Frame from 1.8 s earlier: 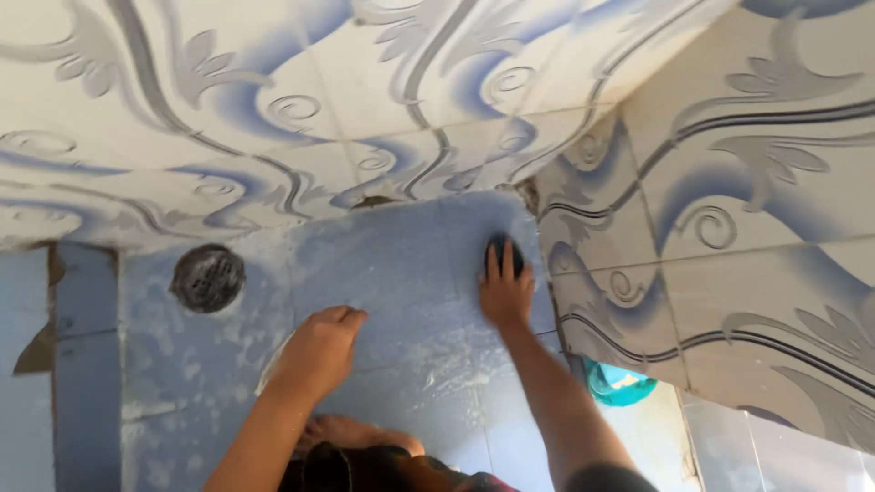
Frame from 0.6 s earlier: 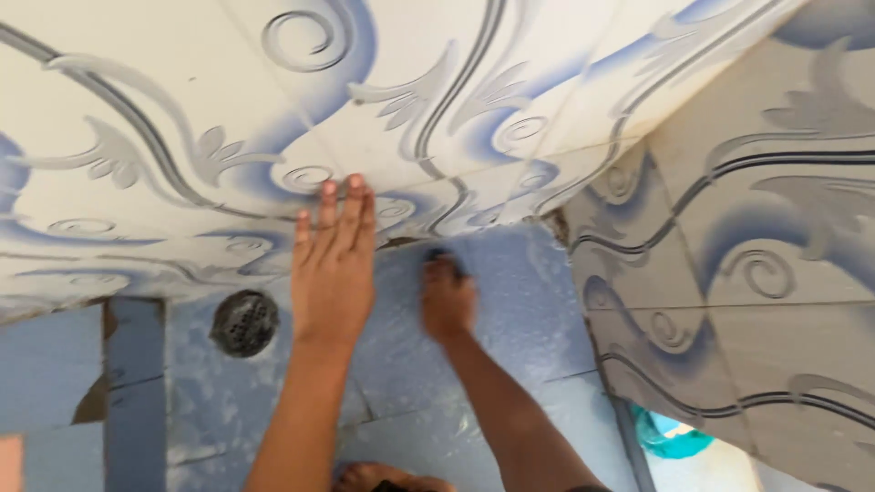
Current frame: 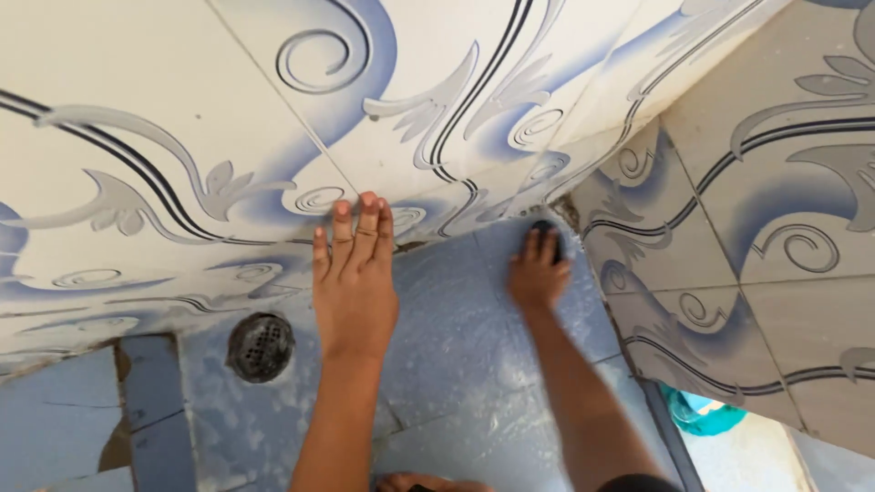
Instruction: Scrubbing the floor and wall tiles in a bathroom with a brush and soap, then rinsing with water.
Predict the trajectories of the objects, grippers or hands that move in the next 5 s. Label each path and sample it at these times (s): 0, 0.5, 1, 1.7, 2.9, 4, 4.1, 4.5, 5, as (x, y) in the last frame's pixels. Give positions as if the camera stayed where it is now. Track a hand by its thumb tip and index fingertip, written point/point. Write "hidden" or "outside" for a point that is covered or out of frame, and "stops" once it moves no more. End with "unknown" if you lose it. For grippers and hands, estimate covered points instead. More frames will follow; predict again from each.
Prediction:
black scrub brush: (544, 245) (457, 296) (404, 361) (487, 316) (592, 347) (569, 253) (589, 275) (577, 267) (610, 340)
left hand: (366, 255)/(381, 204) (388, 248)/(398, 190) (405, 256)/(400, 198) (416, 238)/(392, 183) (457, 230)/(469, 181) (485, 236)/(485, 175) (488, 237)/(490, 176) (512, 252)/(490, 187) (532, 280)/(511, 222)
right hand: (504, 260)/(521, 232) (447, 323)/(443, 298) (382, 386)/(377, 352) (473, 335)/(476, 302) (560, 356)/(579, 325) (545, 264)/(573, 242) (557, 286)/(582, 262) (547, 272)/(574, 252) (579, 339)/(605, 313)

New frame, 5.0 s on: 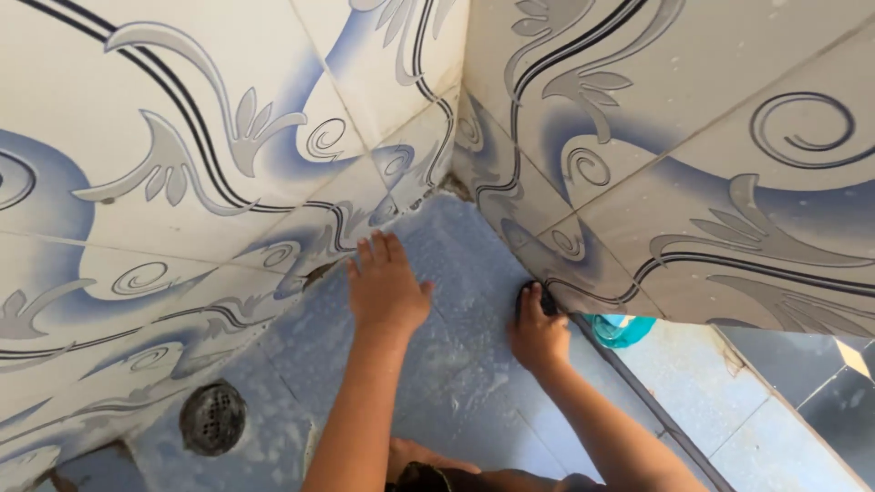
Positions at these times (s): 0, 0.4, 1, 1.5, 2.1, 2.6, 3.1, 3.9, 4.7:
black scrub brush: (536, 303) (486, 230) (454, 233) (402, 248) (384, 310) (369, 362) (368, 347) (398, 328) (332, 359)
left hand: (427, 282)/(385, 230) (429, 297)/(398, 244) (392, 328)/(383, 278) (339, 347)/(312, 304) (315, 340)/(298, 310) (293, 352)/(287, 318) (176, 469)/(167, 420) outside outside
right hand: (508, 313)/(523, 279) (467, 256)/(481, 223) (428, 253)/(447, 218) (388, 275)/(384, 249) (306, 359)/(295, 326) (352, 395)/(354, 354) (343, 378)/(347, 337) (365, 343)/(382, 314) (306, 381)/(320, 346)

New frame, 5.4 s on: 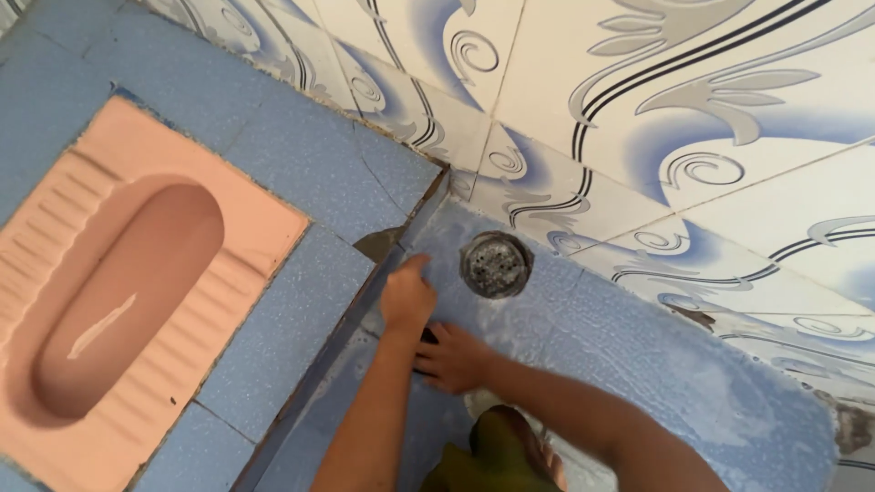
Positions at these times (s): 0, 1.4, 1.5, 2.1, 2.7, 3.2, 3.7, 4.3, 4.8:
black scrub brush: (429, 343) (378, 309) (378, 308) (439, 242) (564, 269) (563, 223) (572, 241) (536, 218) (517, 224)
left hand: (422, 280)/(427, 258) (388, 351)/(353, 336) (386, 365)/(349, 357) (409, 350)/(373, 344) (447, 321)/(436, 286) (503, 272)/(485, 264) (506, 281)/(488, 269) (486, 275)/(475, 262) (475, 261)/(470, 260)
right hand: (434, 339)/(425, 324) (392, 326)/(370, 302) (389, 326)/(365, 307) (428, 270)/(422, 240) (542, 294)/(550, 260) (579, 247)/(551, 218) (581, 266)/(561, 244) (553, 251)/(534, 222) (532, 256)/(514, 223)

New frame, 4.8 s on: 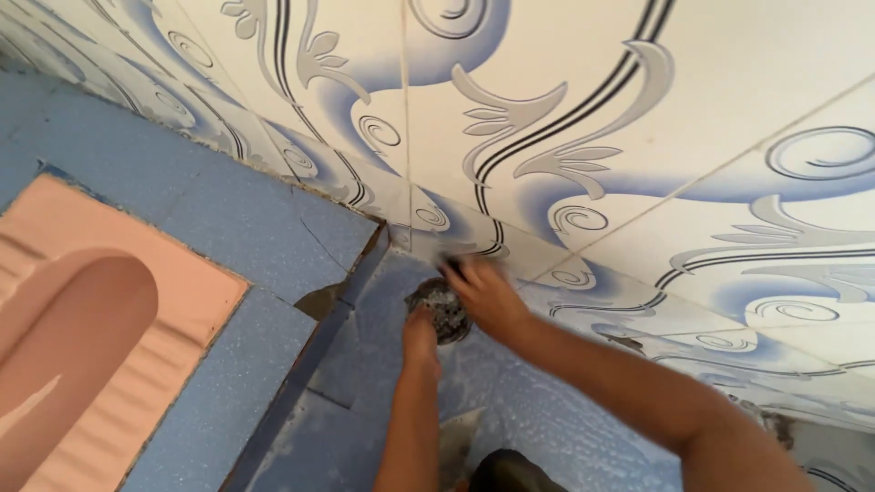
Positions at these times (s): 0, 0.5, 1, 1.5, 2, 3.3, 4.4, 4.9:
black scrub brush: (459, 268) (460, 268) (433, 269) (463, 273) (568, 320) (573, 314) (603, 297) (557, 297)
left hand: (424, 303)/(421, 304) (411, 304)/(409, 306) (405, 309)/(405, 313) (415, 305)/(416, 303) (438, 296)/(439, 290) (492, 310)/(492, 308) (511, 320)/(511, 314) (496, 321)/(497, 315)
right hand: (474, 296)/(457, 266) (473, 292)/(460, 271) (453, 287)/(430, 263) (485, 294)/(455, 276) (578, 334)/(550, 316) (594, 331)/(560, 306) (610, 314)/(589, 297) (573, 319)/(548, 292)

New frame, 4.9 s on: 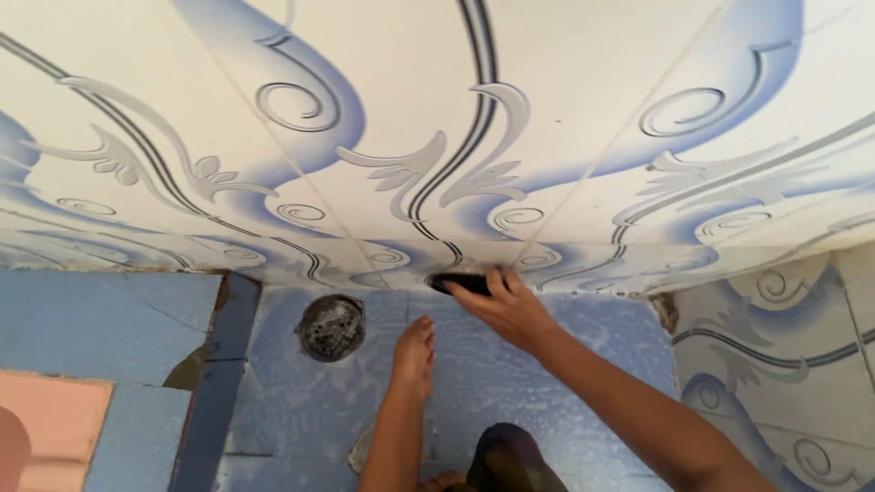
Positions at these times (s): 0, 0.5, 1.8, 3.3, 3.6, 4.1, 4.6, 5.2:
black scrub brush: (463, 284) (462, 297) (648, 299) (489, 269) (689, 265) (627, 256) (520, 273) (462, 249)
left hand: (428, 323)/(430, 317) (418, 327)/(423, 322) (494, 319)/(487, 304) (480, 329)/(480, 323) (480, 324)/(478, 319) (469, 318)/(469, 311) (478, 316)/(478, 305) (432, 285)/(438, 280)
right hand: (485, 300)/(453, 283) (477, 312)/(448, 298) (651, 290)/(635, 289) (480, 286)/(475, 270) (640, 260)/(690, 257) (591, 265)/(632, 247) (512, 284)/(512, 274) (451, 269)/(446, 255)

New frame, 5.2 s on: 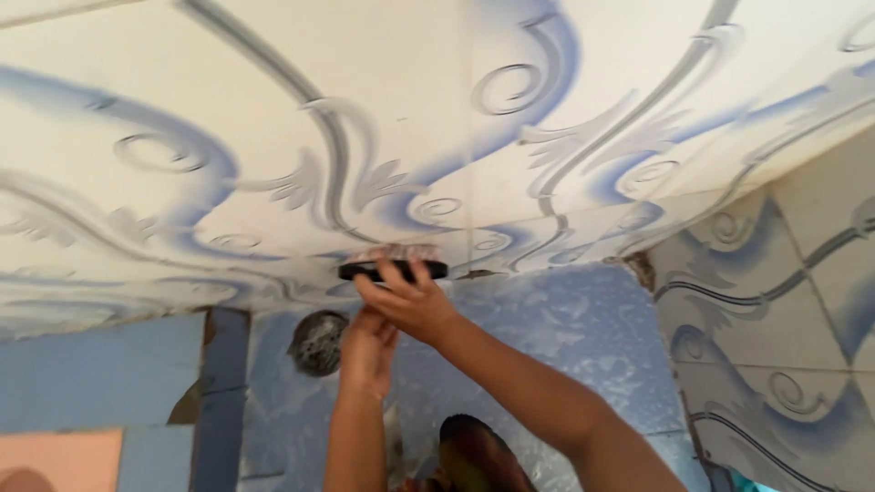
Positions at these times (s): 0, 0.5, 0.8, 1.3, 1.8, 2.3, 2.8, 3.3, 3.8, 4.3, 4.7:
black scrub brush: (392, 268) (468, 251) (290, 286) (402, 293) (431, 294) (210, 284) (394, 282) (424, 277) (479, 281) (594, 256) (566, 265)
left hand: (375, 307)/(384, 299) (309, 327)/(319, 314) (273, 351)/(280, 339) (309, 354)/(313, 343) (302, 363)/(308, 347) (305, 370)/(304, 355) (348, 330)/(353, 316) (347, 329)/(355, 315) (388, 324)/(395, 310) (473, 307)/(478, 296) (494, 293)/(497, 285)
right hand: (386, 290)/(376, 278) (454, 274)/(435, 266) (312, 316)/(278, 304) (415, 318)/(384, 312) (414, 322)/(383, 317) (249, 324)/(198, 309) (404, 307)/(375, 294) (430, 301)/(394, 297) (477, 301)/(448, 293) (603, 233)/(633, 246) (593, 241)/(609, 257)

